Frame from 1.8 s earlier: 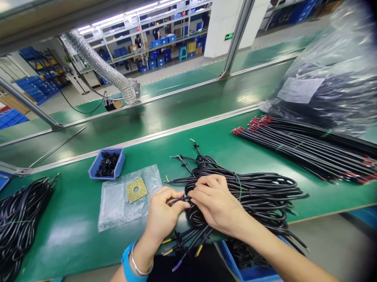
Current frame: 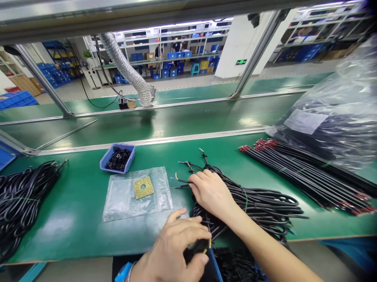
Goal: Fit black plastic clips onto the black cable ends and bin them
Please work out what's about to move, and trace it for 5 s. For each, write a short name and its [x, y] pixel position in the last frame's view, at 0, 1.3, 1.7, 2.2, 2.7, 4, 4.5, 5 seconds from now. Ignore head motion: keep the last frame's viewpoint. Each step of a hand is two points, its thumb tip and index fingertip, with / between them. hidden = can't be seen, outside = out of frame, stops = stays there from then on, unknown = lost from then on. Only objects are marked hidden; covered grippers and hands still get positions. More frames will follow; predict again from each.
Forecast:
black cable bundle with green tie: [243, 205] [245, 205] [248, 207] [250, 205] [251, 203] [254, 203] [252, 204] [251, 203]
black plastic clip: hidden [125, 162] [147, 182] [163, 188] [183, 196] [191, 200] [192, 198] [198, 199]
left hand: [203, 260]/[216, 239] [130, 160]/[125, 161] [148, 184]/[148, 186] [161, 186]/[161, 192] [184, 193]/[176, 199] [196, 206]/[185, 198] [197, 202]/[194, 195] [205, 202]/[202, 199]
right hand: [193, 183]/[192, 186] [197, 202]/[186, 196] [198, 202]/[191, 196] [200, 197]/[194, 196] [200, 195]/[195, 195] [202, 200]/[197, 199] [206, 197]/[203, 202] [206, 196]/[203, 204]

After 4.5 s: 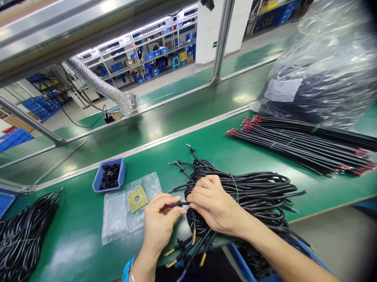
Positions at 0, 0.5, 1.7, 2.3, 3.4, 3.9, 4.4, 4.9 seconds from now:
black cable bundle with green tie: [237, 197] [236, 197] [234, 201] [223, 202] [232, 198] [231, 198] [235, 196] [236, 195]
black plastic clip: [179, 204] [187, 203] hidden hidden hidden hidden hidden hidden
black plastic clip: hidden hidden hidden hidden [136, 195] [145, 197] [165, 201] [168, 205]
left hand: [185, 207]/[181, 200] [193, 205]/[190, 202] outside/[218, 231] [124, 196]/[128, 187] [136, 198]/[138, 192] [145, 202]/[149, 190] [162, 199]/[157, 197] [174, 209]/[160, 193]
right hand: [192, 200]/[191, 206] [192, 199]/[192, 208] [189, 186]/[186, 187] [184, 195]/[179, 194] [184, 193]/[178, 194] [185, 198]/[180, 199] [185, 199]/[180, 202] [187, 202]/[183, 204]

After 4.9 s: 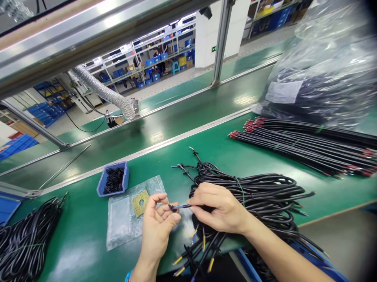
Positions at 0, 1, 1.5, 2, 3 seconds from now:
black cable bundle with green tie: [243, 197] [241, 198] [241, 198] [242, 202] [228, 208]
black plastic clip: [173, 208] [188, 204] [190, 203] hidden hidden
left hand: [179, 213]/[164, 197] [193, 207]/[190, 205] [195, 206]/[192, 204] [205, 229]/[200, 215] [212, 270]/[221, 234]
right hand: [193, 205]/[189, 207] [194, 199]/[195, 208] [193, 199]/[196, 209] [203, 201]/[199, 198] [190, 175]/[192, 180]

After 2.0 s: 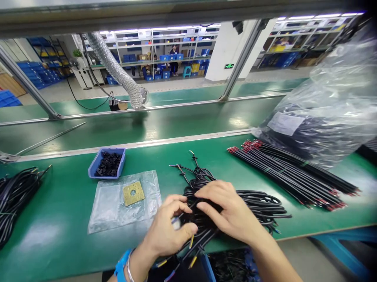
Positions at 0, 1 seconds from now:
black cable bundle with green tie: [237, 208] [220, 211]
left hand: [195, 227]/[192, 213] [195, 264]/[210, 233]
right hand: [198, 201]/[195, 198] [187, 175]/[187, 180]

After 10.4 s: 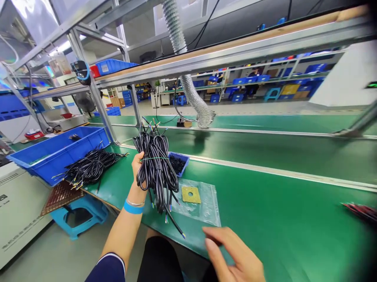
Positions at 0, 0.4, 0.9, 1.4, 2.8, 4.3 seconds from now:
black cable bundle with green tie: [156, 163] [167, 175] [190, 187] [307, 244] [322, 249] [348, 273]
left hand: [144, 151]/[151, 154] [156, 163]/[166, 163] unknown
right hand: [200, 240]/[196, 229] [188, 232]/[188, 236] [227, 255]/[227, 255] outside/[282, 220] [318, 270]/[307, 218] [270, 248]/[274, 230]

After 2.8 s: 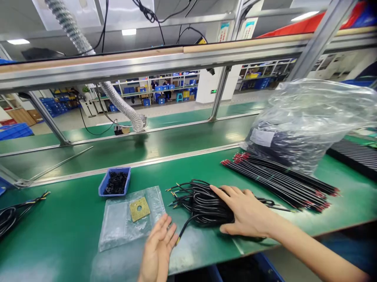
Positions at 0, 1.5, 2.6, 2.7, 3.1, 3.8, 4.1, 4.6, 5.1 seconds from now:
black cable bundle with green tie: [221, 205] [232, 218] [226, 218] [227, 215] [225, 211] [227, 212] [227, 211] [228, 211] [229, 214]
black plastic clip: hidden hidden hidden hidden hidden [119, 186] [118, 187] [132, 219] [132, 208]
left hand: [161, 226]/[166, 213] [182, 230]/[192, 218] [149, 222]/[151, 215] [133, 207]/[137, 202] [121, 181]/[120, 181] [119, 184]/[119, 183] [120, 188]/[117, 184] [135, 220]/[135, 218] [134, 204]/[133, 212]
right hand: [224, 222]/[210, 187] [200, 229]/[198, 213] [182, 230]/[169, 225] [182, 230]/[169, 228] [181, 229]/[170, 226] [181, 231]/[171, 225] stops

